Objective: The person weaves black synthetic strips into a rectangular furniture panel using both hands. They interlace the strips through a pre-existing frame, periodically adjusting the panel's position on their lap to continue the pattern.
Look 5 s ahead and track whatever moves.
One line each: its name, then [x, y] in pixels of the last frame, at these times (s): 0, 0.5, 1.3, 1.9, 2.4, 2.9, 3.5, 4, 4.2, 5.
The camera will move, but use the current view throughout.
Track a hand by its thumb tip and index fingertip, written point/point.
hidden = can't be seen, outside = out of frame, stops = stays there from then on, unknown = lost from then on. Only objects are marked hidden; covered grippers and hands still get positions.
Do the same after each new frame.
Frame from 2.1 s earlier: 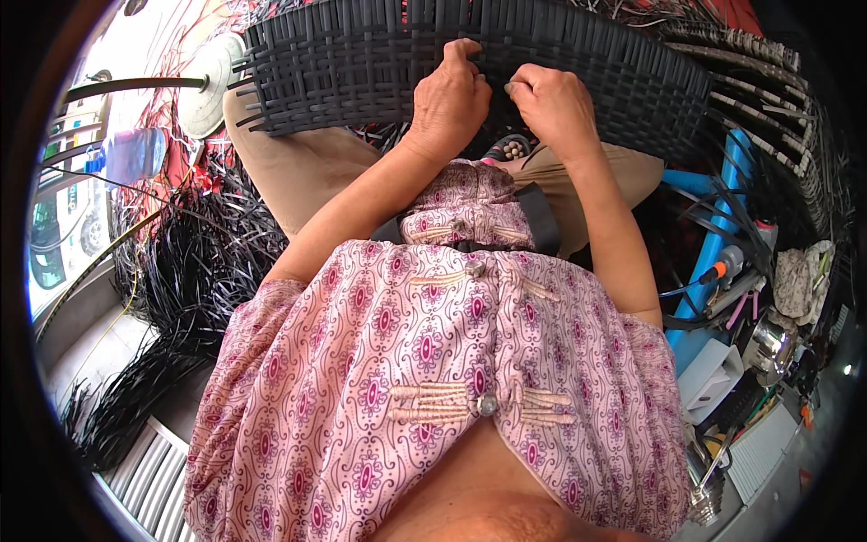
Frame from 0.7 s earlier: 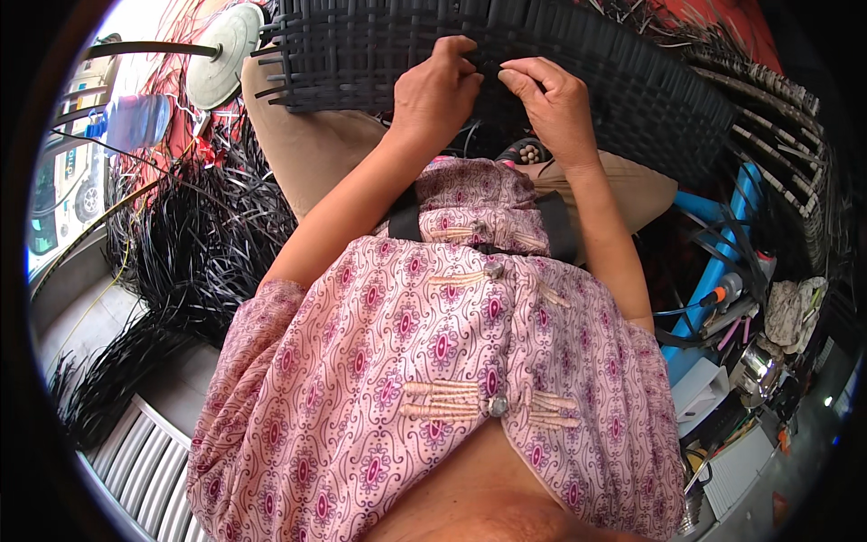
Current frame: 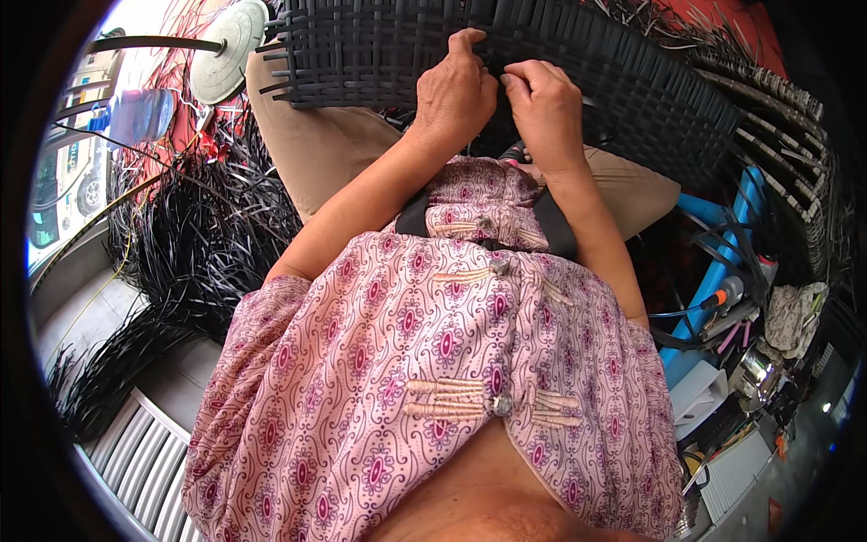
black woven rectangular panel: [507, 54] [505, 50] [502, 47] [503, 45] [500, 39] stops
black synthetic weaving strip: [499, 73] [488, 74] [452, 74] [466, 65] [448, 62] [445, 64] [411, 67] [417, 45] [425, 44] [407, 58]
left hand: [484, 72]/[473, 35] [477, 75]/[459, 23] [444, 73]/[429, 39] [447, 62]/[430, 30] [439, 65]/[421, 29] [437, 69]/[413, 25] [391, 68]/[375, 34] [395, 55]/[378, 29] [406, 54]/[386, 27] [395, 58]/[377, 28]
right hand: [507, 76]/[510, 74] [495, 72]/[499, 69] [459, 81]/[461, 70] [472, 67]/[478, 61] [456, 61]/[459, 59] [452, 62]/[459, 57] [449, 69]/[450, 47] [423, 49]/[426, 44] [429, 46]/[433, 41] [418, 60]/[416, 54]

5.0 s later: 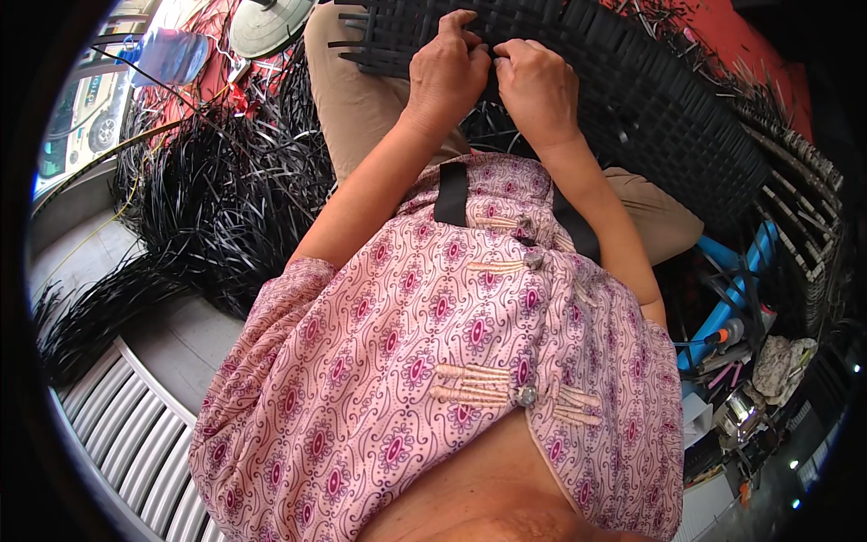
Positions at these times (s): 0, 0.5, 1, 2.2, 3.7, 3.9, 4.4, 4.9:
black woven rectangular panel: [577, 54] [575, 51] [584, 67] [585, 78] [581, 70] [581, 70] [574, 51] [576, 58]
black synthetic weaving strip: [492, 53] [490, 49] [481, 53] [639, 121] [458, 16] [473, 15] [502, 45] [476, 53]
left hand: [479, 50]/[468, 15] [481, 53]/[465, 15] [468, 44]/[459, 20] [464, 41]/[456, 18] outside [458, 2]/outside [436, 19]/[434, 2] [455, 33]/[439, 11]
right hand: [505, 57]/[502, 51] [498, 46]/[502, 43] [496, 68]/[506, 52] [666, 137]/[665, 116] [481, 23]/[454, 11] [481, 28]/[464, 18] [520, 15]/[509, 17] [482, 50]/[487, 56]

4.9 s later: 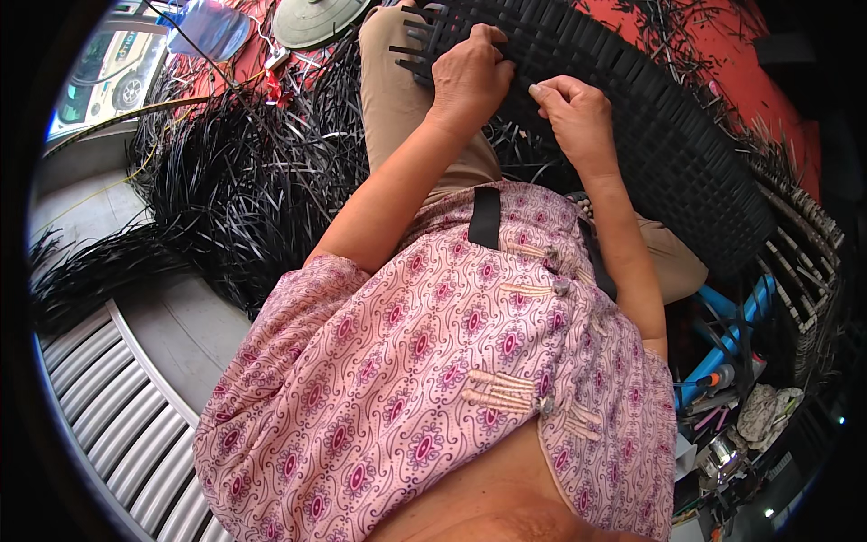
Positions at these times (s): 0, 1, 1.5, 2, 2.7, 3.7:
black synthetic weaving strip: [526, 87] [508, 69] stops
right hand: [533, 86]/[535, 92] [512, 63]/[522, 68] [514, 64]/[523, 71] [509, 68]/[518, 70] [509, 73]/[506, 68] [504, 68]/[511, 70]

